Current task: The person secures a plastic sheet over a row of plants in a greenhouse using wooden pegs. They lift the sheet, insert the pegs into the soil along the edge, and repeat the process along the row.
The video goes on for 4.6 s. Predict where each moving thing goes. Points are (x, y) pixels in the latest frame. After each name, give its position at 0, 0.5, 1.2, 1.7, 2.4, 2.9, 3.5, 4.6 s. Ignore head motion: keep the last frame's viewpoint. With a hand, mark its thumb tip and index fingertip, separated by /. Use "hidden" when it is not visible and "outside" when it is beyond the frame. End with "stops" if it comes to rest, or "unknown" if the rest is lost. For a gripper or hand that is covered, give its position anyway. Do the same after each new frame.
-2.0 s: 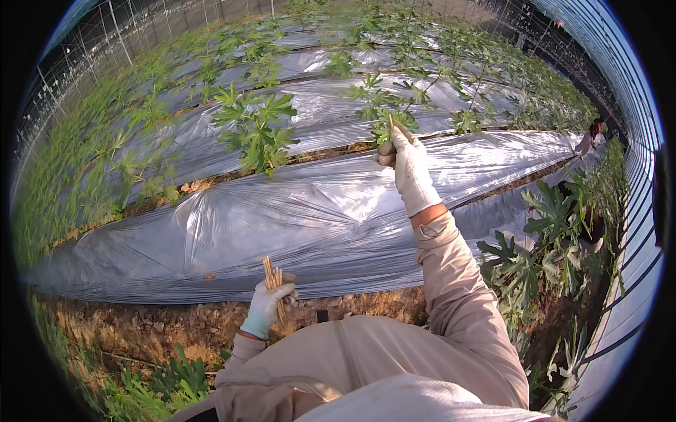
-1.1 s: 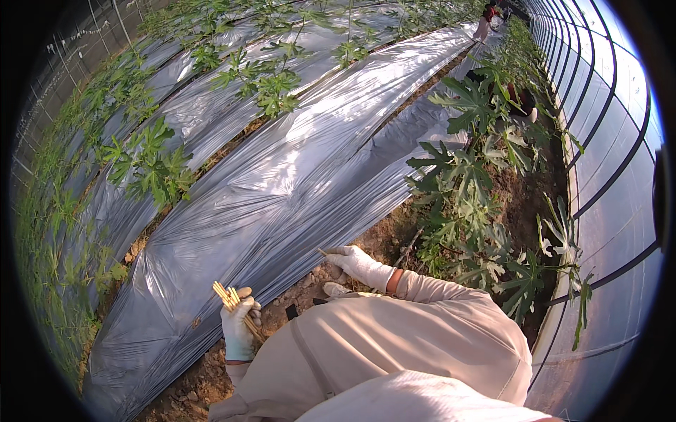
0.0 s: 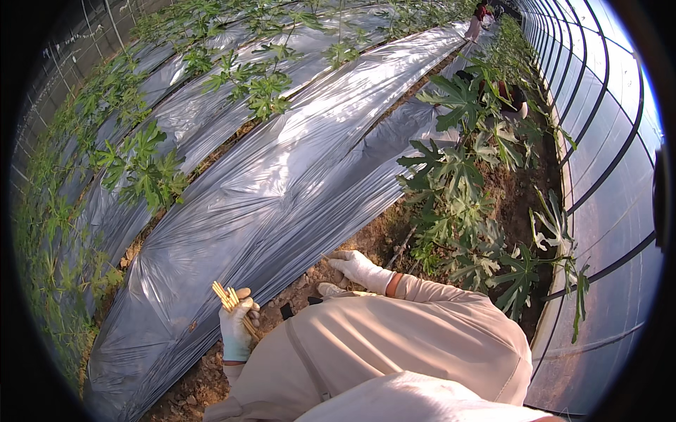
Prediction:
bundle of wooden pegs: (236, 308) (237, 309) (238, 309) (241, 306) (279, 350) (302, 348) (291, 365) (280, 365)
single wooden peg: (327, 258) (325, 258) (358, 213) (347, 230) (336, 250) (304, 261) (302, 257) (357, 266)
left hand: (247, 301)/(246, 294) (248, 301)/(247, 294) (249, 302)/(248, 294) (252, 300)/(252, 293) (284, 338)/(284, 339) (306, 337)/(307, 338) (290, 353)/(291, 353) (277, 352)/(275, 351)
right hand: (331, 262)/(328, 259) (330, 262)/(328, 259) (363, 216)/(358, 214) (458, 171)/(455, 167) (331, 243)/(325, 247) (308, 258)/(308, 262) (300, 262)/(304, 260) (357, 272)/(359, 270)

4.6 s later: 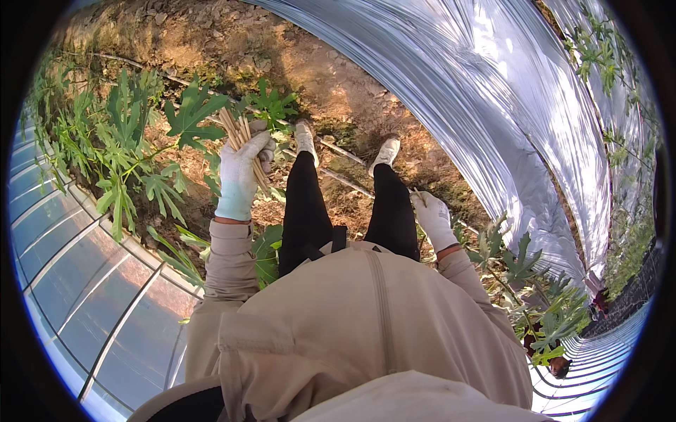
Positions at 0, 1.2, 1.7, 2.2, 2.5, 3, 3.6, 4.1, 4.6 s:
bundle of wooden pegs: (244, 146) (305, 56) (299, 54) (296, 59) (300, 61) (312, 58) (302, 58) (311, 58) (304, 60)
single wooden peg: (418, 194) (370, 68) (363, 90) (358, 73) (352, 67) (359, 63) (357, 64) stops
silver plastic sheet: (454, 63) (454, 63) (454, 63) (396, 45) (397, 45) (389, 46) (383, 48) stops
left hand: (264, 132)/(265, 124) (311, 50)/(313, 50) (300, 44)/(301, 44) (299, 51)/(301, 50) (304, 53)/(306, 53) (317, 50)/(319, 49) (311, 55)/(311, 55) (319, 52)/(318, 53) (314, 58)/(311, 58)
right hand: (412, 197)/(413, 194) (374, 71)/(375, 71) (362, 91)/(364, 89) (353, 77)/(362, 74) (351, 71)/(354, 70) (351, 70)/(353, 70) (349, 71)/(351, 70) stops

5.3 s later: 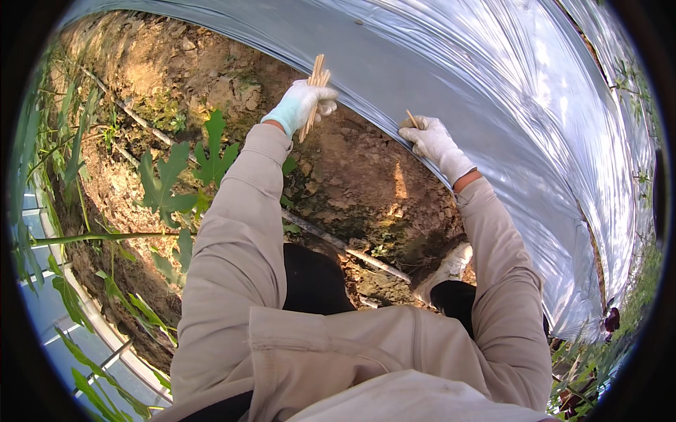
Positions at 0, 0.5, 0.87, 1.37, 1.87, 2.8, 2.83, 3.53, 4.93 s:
bundle of wooden pegs: (315, 94) (281, 143) (272, 169) (246, 158) (226, 153) (213, 140) (212, 139) (202, 157) (217, 144)
single wooden peg: (413, 120) (364, 167) (321, 193) (314, 210) (313, 211) (307, 224) (307, 224) (307, 228) (329, 195)
silver plastic sheet: (475, 84) (412, 76) (382, 100) (369, 106) (364, 107) (362, 125) (362, 125) (347, 130) (357, 126)
left hand: (336, 92)/(331, 95) (301, 137)/(299, 140) (289, 163)/(287, 165) (244, 137)/(246, 136) (220, 129)/(223, 130) (219, 123)/(222, 124) (218, 123)/(221, 124) (213, 164)/(212, 162) (228, 139)/(234, 141)
right hand: (401, 133)/(402, 132) (356, 171)/(362, 151) (329, 190)/(329, 181) (326, 204)/(321, 194) (322, 202)/(318, 192) (321, 217)/(313, 203) (321, 217)/(313, 203) (320, 221)/(312, 206) (314, 202)/(324, 202)

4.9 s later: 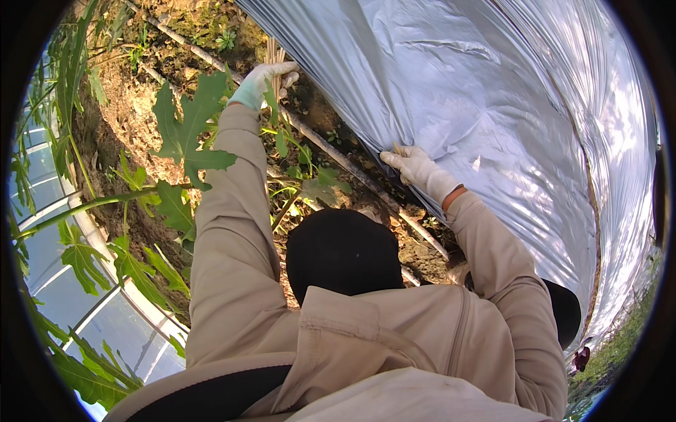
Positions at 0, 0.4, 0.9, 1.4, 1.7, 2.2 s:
left hand: (291, 64)/(296, 68) (303, 70)/(299, 77) (288, 70)/(286, 77) (297, 67)/(295, 71) (290, 72)/(289, 77) (286, 76)/(283, 81)

